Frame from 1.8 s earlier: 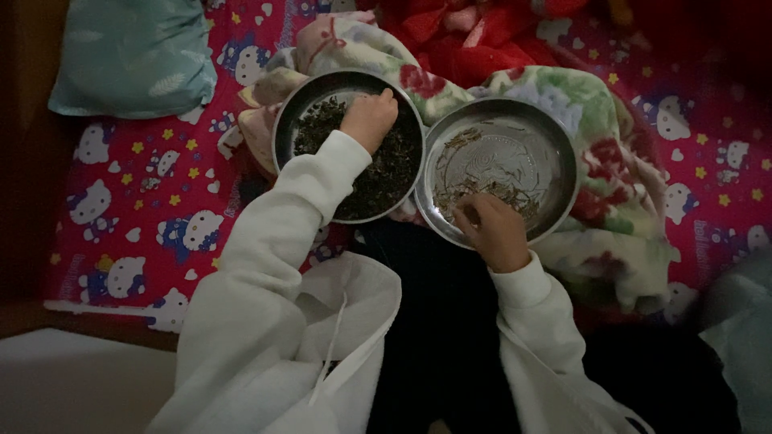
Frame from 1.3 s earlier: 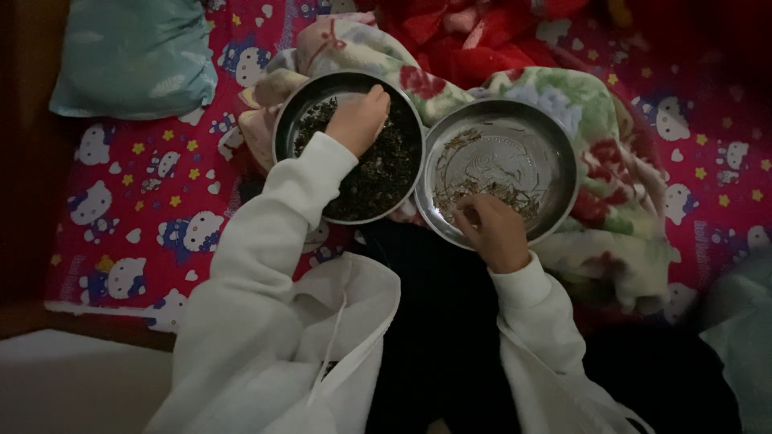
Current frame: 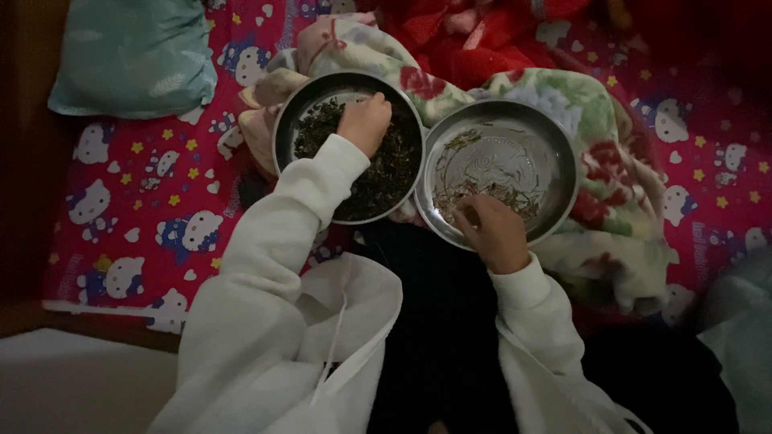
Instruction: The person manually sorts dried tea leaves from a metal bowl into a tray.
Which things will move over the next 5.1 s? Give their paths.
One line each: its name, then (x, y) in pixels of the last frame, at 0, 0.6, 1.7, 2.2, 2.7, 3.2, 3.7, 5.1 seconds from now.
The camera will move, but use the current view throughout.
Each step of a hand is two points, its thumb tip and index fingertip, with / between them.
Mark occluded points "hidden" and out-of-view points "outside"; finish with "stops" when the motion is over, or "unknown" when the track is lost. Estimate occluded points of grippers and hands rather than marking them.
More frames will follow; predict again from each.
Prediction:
small dried tea stem: hidden hidden hidden (386, 123) (423, 197) (447, 209) hidden hidden
left hand: (376, 124)/(377, 117) (374, 128)/(379, 115) (381, 123)/(385, 119) (380, 117)/(378, 110) (415, 216)/(422, 207) (436, 228)/(442, 213) (354, 195)/(340, 187) (350, 141)/(341, 135)
right hand: (454, 213)/(461, 206) (454, 213)/(463, 205) (456, 213)/(462, 205) (454, 213)/(460, 207) (444, 226)/(450, 213) (450, 222)/(449, 216) (465, 215)/(470, 209) (459, 214)/(469, 208)

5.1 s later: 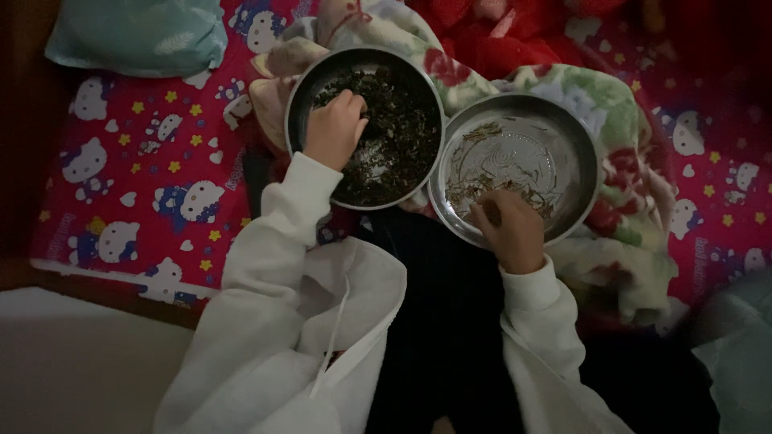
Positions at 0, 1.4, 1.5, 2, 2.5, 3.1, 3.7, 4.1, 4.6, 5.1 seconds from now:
left hand: (366, 120)/(357, 112) (356, 151)/(348, 146) (359, 155)/(351, 150) (368, 156)/(359, 156) (359, 157)/(360, 153) (357, 154)/(345, 150) (349, 151)/(341, 146) (370, 149)/(366, 145) stops

